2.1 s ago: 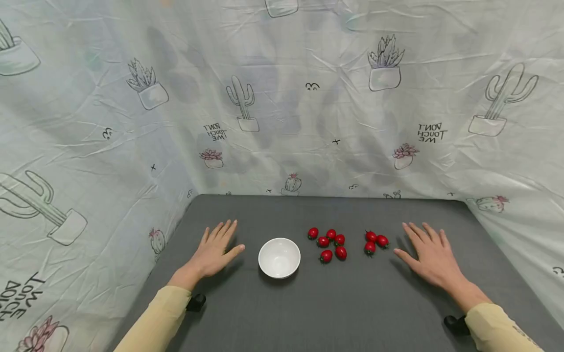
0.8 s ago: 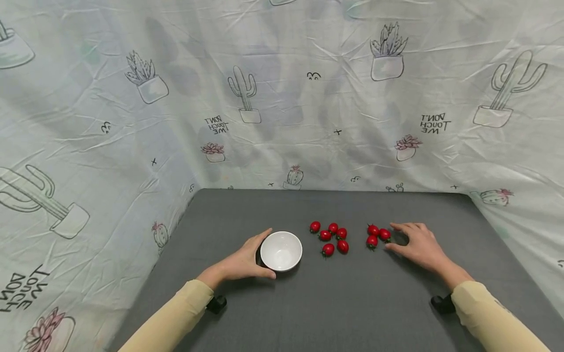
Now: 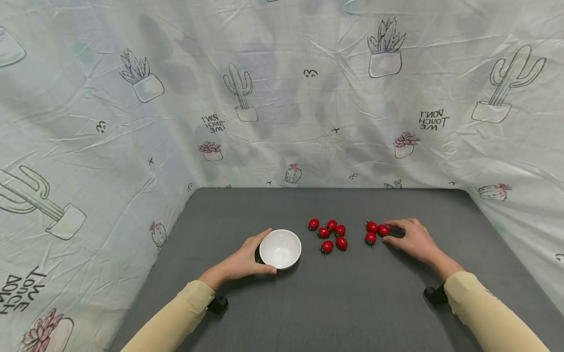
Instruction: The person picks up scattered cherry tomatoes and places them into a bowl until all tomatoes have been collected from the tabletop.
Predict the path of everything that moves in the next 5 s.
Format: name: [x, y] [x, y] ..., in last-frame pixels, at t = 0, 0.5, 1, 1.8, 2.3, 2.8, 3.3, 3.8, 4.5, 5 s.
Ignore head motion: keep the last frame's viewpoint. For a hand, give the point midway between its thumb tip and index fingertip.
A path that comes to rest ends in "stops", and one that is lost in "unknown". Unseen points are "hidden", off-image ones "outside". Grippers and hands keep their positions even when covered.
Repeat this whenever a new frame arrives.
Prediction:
red cherry tomato: [382, 230] [383, 230] [384, 229] [363, 223] [331, 224] [304, 229] [284, 235] [279, 242] [274, 249] [274, 249]
right hand: [383, 232] [383, 232] [386, 231] [364, 224] [330, 225] [304, 231] [284, 237] [279, 243] [283, 241] [301, 233]

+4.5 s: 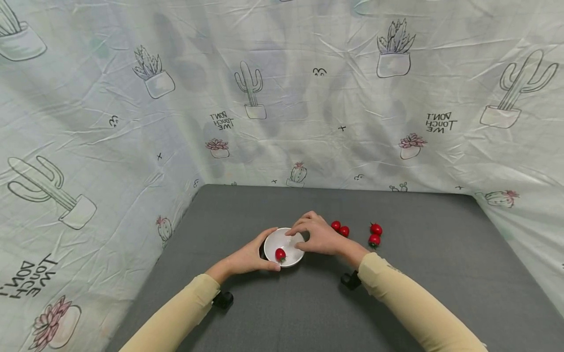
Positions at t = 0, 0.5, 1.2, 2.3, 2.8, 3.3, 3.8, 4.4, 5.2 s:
right hand: [289, 242] [308, 233] [343, 223] [377, 224] [379, 229] [378, 230] [378, 231] [378, 231] [382, 222]

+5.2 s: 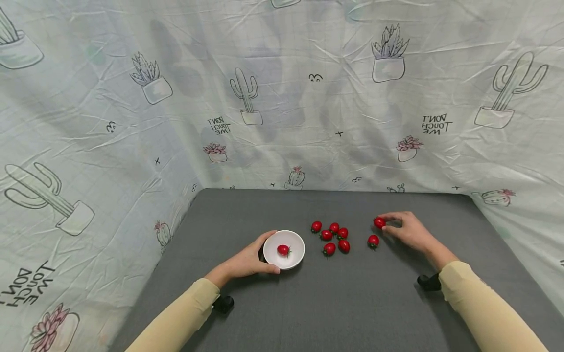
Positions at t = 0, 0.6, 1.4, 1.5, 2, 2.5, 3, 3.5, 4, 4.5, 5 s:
red cherry tomato: [380, 222] [366, 216] [334, 216] [331, 217] [314, 223] [297, 235] [287, 246] [284, 252] [286, 256] [289, 267] [289, 267]
right hand: [380, 224] [367, 217] [334, 218] [330, 218] [312, 225] [295, 237] [285, 248] [281, 253] [283, 253] [289, 247] [307, 240]

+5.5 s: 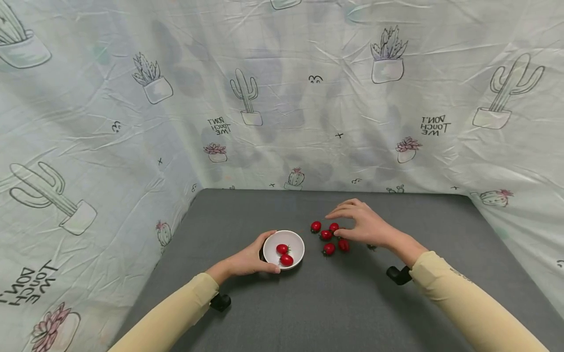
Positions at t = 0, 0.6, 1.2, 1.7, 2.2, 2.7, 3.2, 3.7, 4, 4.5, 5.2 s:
red cherry tomato: [371, 239] [371, 239] [371, 239] [371, 239] [371, 239] [374, 243] [376, 244] [377, 244] [377, 244] [376, 239] [350, 232]
right hand: [329, 228] [353, 226] [367, 225] [375, 234] [373, 239] [374, 242] [374, 245] [376, 247] [377, 247] [375, 243] [349, 235]

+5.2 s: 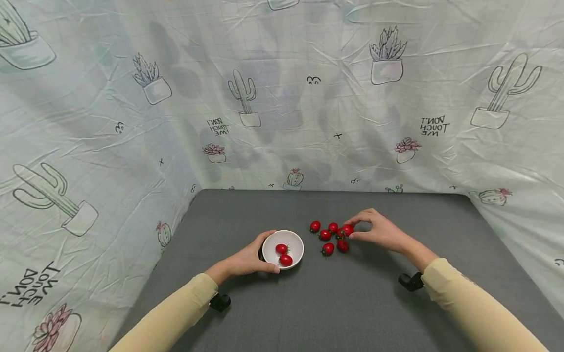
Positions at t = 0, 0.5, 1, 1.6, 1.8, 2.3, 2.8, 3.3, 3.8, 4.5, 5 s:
red cherry tomato: [347, 230] [327, 230] [313, 229] [299, 235] [297, 238] [292, 251] stops
right hand: [346, 233] [324, 232] [310, 233] [296, 238] [294, 240] [295, 242] [298, 237] [318, 222] [334, 223] [343, 226] [342, 230]

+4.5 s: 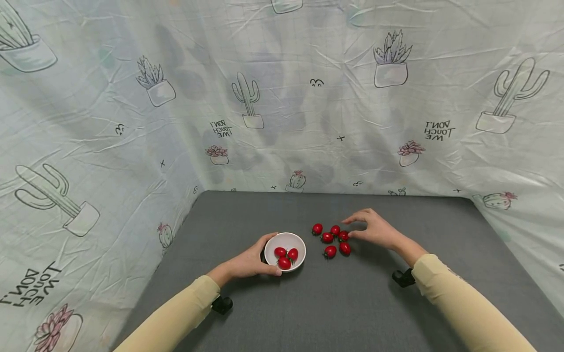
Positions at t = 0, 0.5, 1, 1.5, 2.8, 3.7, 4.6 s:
red cherry tomato: [344, 236] [344, 236] [344, 236] [344, 238] [343, 225] [317, 227] [297, 234]
right hand: [345, 230] [344, 234] [343, 236] [343, 239] [341, 228] [314, 230] [295, 236]

